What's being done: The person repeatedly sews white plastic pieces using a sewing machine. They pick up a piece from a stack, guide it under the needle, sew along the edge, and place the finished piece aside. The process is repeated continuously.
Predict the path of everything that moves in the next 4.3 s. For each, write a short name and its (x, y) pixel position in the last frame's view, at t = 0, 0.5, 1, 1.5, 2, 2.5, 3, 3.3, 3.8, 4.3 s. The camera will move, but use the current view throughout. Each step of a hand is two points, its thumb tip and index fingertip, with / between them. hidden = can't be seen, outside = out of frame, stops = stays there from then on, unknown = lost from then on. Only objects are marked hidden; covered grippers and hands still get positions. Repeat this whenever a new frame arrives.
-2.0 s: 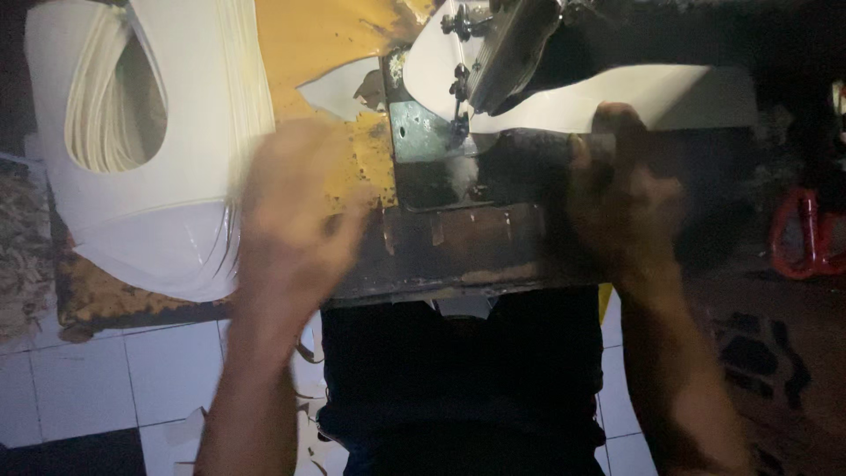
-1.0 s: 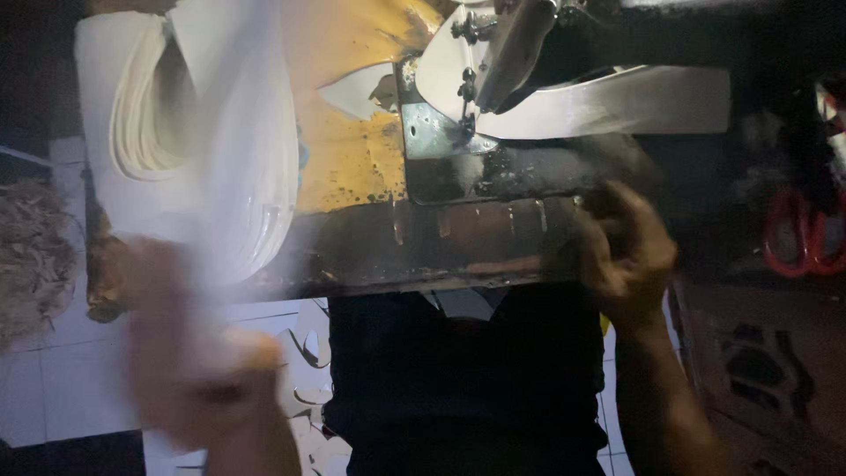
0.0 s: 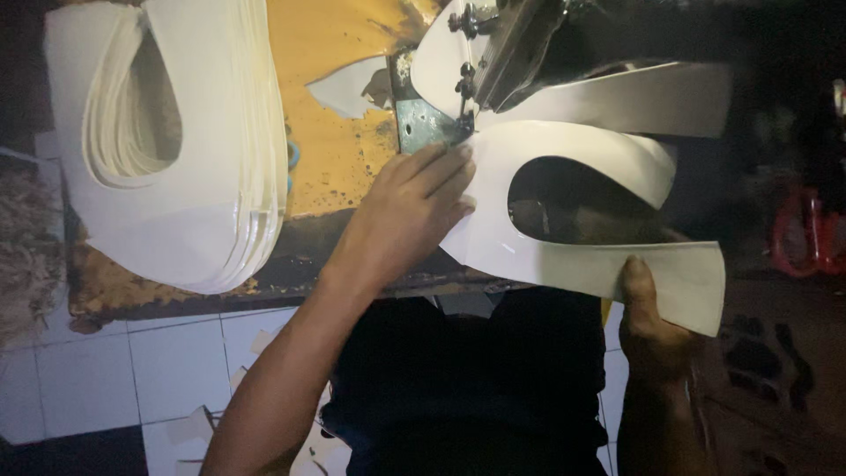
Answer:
white U-shaped plastic shoe upper: (492, 205) (493, 183) (489, 171) (489, 159) (489, 152) (488, 140) (487, 133) (487, 127) (475, 127) (449, 93)
left hand: (466, 209)/(470, 167) (469, 191)/(467, 148) (464, 212)/(465, 172) (462, 214)/(460, 173) (463, 198)/(460, 155) (466, 185)/(461, 140) (468, 170)/(446, 137) (465, 160)/(438, 127) (463, 144)/(437, 115) (458, 144)/(443, 90)
right hand: (632, 265)/(653, 252) (640, 244)/(640, 256) (614, 239)/(622, 248) (623, 220)/(629, 228) (627, 222)/(638, 217) (635, 213)/(639, 213) (636, 211)/(641, 199) (628, 211)/(630, 207) (621, 210)/(628, 207) (644, 216)/(642, 213)

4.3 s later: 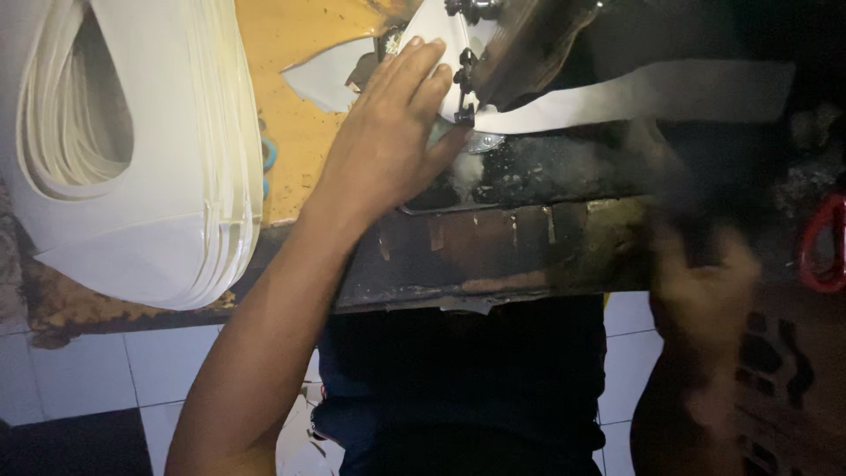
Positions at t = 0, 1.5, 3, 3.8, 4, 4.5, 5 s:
white U-shaped plastic shoe upper: (452, 79) (429, 41) stops
white U-shaped plastic shoe upper: (93, 217) (72, 154) (473, 206) (477, 191) (476, 189) (482, 186) (482, 183)
left hand: (460, 134)/(445, 72) (152, 207)/(25, 164) (456, 241)/(457, 180) (464, 228)/(465, 156) (465, 221)/(465, 151) (466, 214)/(463, 145) (459, 226)/(463, 163)
right hand: (659, 221)/(656, 216) (507, 208)/(525, 150) (519, 247)/(526, 186) (496, 227)/(496, 170) (493, 210)/(492, 160) (532, 190)/(561, 165) (547, 179)/(568, 178)

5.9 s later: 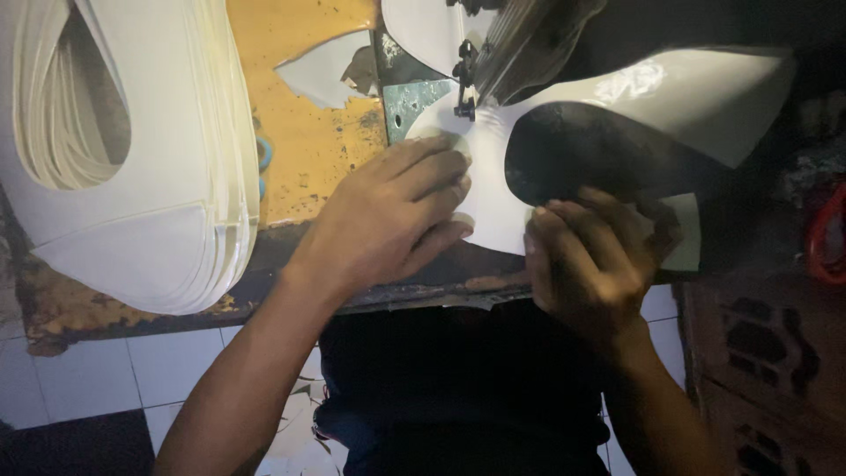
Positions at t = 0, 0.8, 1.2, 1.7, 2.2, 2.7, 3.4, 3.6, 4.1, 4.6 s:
white U-shaped plastic shoe upper: (430, 26) (430, 26) (430, 26) hidden hidden hidden hidden hidden hidden outside
white U-shaped plastic shoe upper: (489, 159) (486, 143) (484, 140) (481, 131) (473, 122) (444, 79) (438, 46) (438, 33) (432, 7) (434, 15)
left hand: (468, 230)/(461, 190) (464, 197)/(457, 149) (460, 187)/(451, 133) (459, 164)/(431, 116) (461, 142)/(431, 101) (455, 132)/(438, 85) (425, 43)/(419, 4) outside outside outside
right hand: (538, 227)/(541, 222) (528, 232)/(530, 214) (528, 236)/(529, 208) (530, 235)/(533, 213) (526, 234)/(532, 205) (526, 234)/(533, 205) (529, 231)/(535, 204) (528, 229)/(534, 202) (548, 226)/(548, 206) (549, 221)/(547, 203)

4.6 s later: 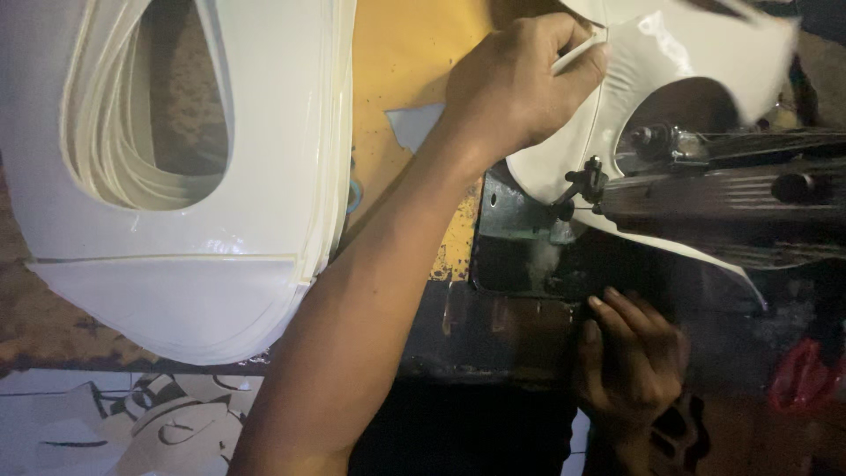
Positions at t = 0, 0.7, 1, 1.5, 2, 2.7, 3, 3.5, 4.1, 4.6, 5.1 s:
white U-shaped plastic shoe upper: (588, 13) outside outside outside outside (633, 9) stops
white U-shaped plastic shoe upper: (588, 126) (603, 134) stops
white U-shaped plastic shoe upper: (156, 238) (156, 238) (156, 238) (156, 238) (156, 238) (156, 238) (266, 201) (267, 211) (538, 470) (570, 345) (588, 338)
left hand: (605, 55)/(586, 57) (607, 25)/outside (626, 39)/outside (641, 73)/(705, 13) (654, 41)/(659, 8) (353, 220)/(282, 131) (319, 249)/(244, 150) (291, 251)/(232, 145) outside (519, 335)/(541, 306) (545, 317)/(575, 275)
right hand: (595, 319)/(597, 301) (593, 314)/(597, 299) (598, 314)/(601, 296) (602, 309)/(607, 294) (609, 306)/(609, 288) (593, 300)/(601, 283) (599, 306)/(605, 290) (601, 313)/(613, 291) (588, 322)/(607, 302) (625, 299)/(628, 296) (595, 342)/(623, 295)

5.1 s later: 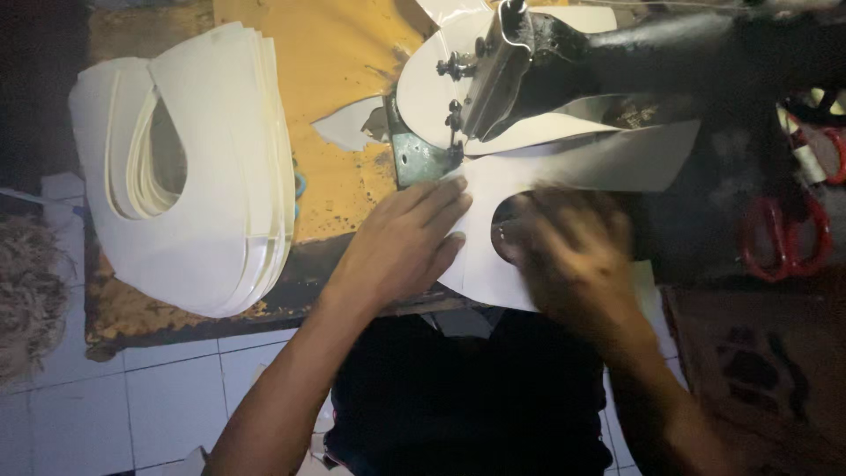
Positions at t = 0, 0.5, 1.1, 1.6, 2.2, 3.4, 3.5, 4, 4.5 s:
white U-shaped plastic shoe upper: (478, 231) (477, 218) (475, 215) (472, 207) (473, 194) (472, 176) (472, 173) (470, 166) (440, 136)
left hand: (459, 237)/(466, 192) (462, 226)/(464, 178) (465, 222)/(462, 185) (457, 261)/(455, 202) (459, 246)/(450, 184) (454, 205)/(431, 156) (453, 201)/(428, 156) (450, 184)/(426, 145) (448, 174)/(428, 124)
right hand: (519, 249)/(520, 199) (497, 222)/(499, 179) (493, 213)/(490, 170) (496, 236)/(493, 201) (497, 270)/(487, 245) (500, 269)/(496, 236) stops

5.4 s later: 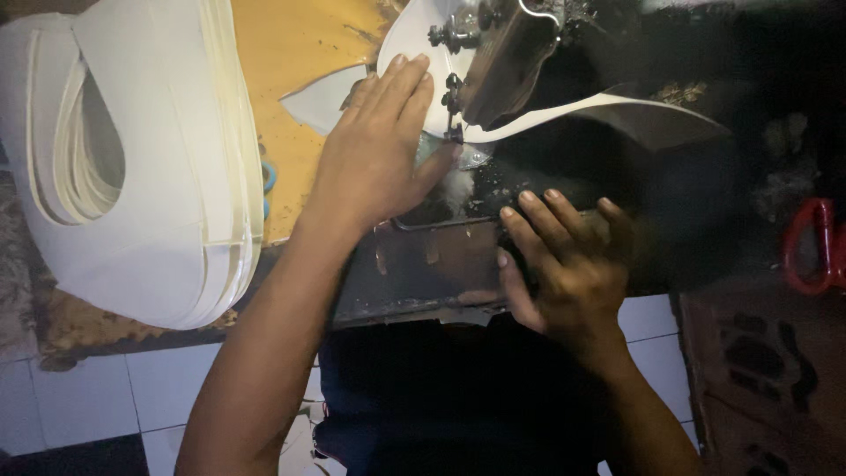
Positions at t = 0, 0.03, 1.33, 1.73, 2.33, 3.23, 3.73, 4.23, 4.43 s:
white U-shaped plastic shoe upper: (99, 246) (99, 246) (440, 377) (479, 279) (489, 223) (497, 219) (494, 209) (491, 202) (493, 202)
left hand: (454, 156)/(425, 76) (454, 157)/(424, 75) (422, 422)/(439, 416) (462, 312)/(465, 257) (476, 266)/(474, 187) (477, 256)/(474, 176) (482, 250)/(468, 174) (470, 265)/(468, 192) (474, 274)/(467, 191)
right hand: (508, 254)/(508, 218) (508, 253)/(508, 217) (521, 282)/(528, 248) (791, 292)/(812, 260) (509, 232)/(505, 190) (526, 234)/(524, 193) (534, 225)/(565, 182) (571, 199)/(597, 183) (551, 267)/(557, 225)

